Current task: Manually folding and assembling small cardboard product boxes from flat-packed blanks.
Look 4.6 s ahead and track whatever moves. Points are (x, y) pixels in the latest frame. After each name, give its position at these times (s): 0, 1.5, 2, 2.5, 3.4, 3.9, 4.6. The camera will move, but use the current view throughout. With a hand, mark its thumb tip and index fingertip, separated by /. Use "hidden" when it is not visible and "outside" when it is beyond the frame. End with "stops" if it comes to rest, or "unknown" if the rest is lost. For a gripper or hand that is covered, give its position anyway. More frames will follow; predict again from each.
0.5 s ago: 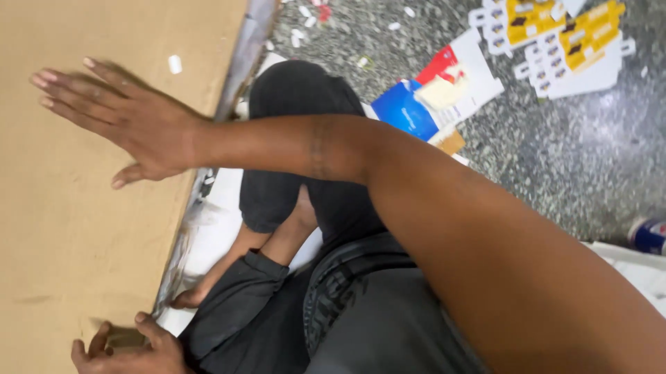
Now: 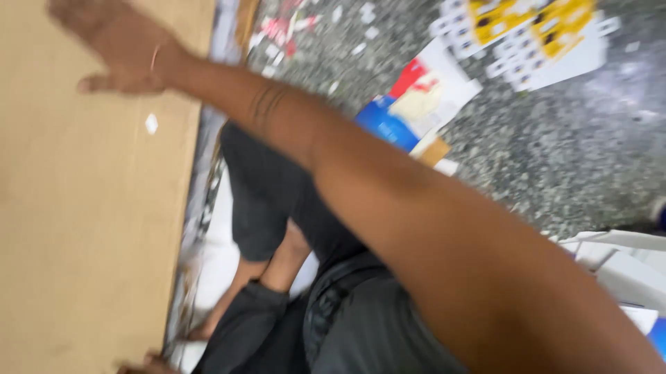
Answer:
thick stack of white and yellow box blanks: (487, 19) hidden hidden outside outside outside outside
left hand: (251, 297)/(230, 285) (316, 204)/(309, 190) (317, 190)/(308, 179) (164, 325)/(145, 323) (8, 370)/outside (29, 343)/outside outside

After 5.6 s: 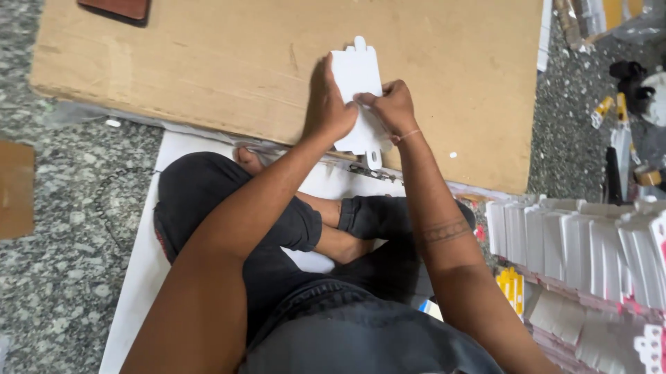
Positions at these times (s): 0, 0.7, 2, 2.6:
thick stack of white and yellow box blanks: (359, 99) (349, 74) (361, 111) (368, 109)
thin stack of white box blanks: hidden (385, 130) (454, 135) (455, 134)
left hand: (350, 100)/(324, 55) (382, 115)/(382, 89) (343, 104)/(329, 76) (350, 107)/(336, 84)
right hand: (358, 94)/(377, 95) (390, 131)/(384, 113) (429, 116)/(443, 102) (374, 106)/(365, 95)

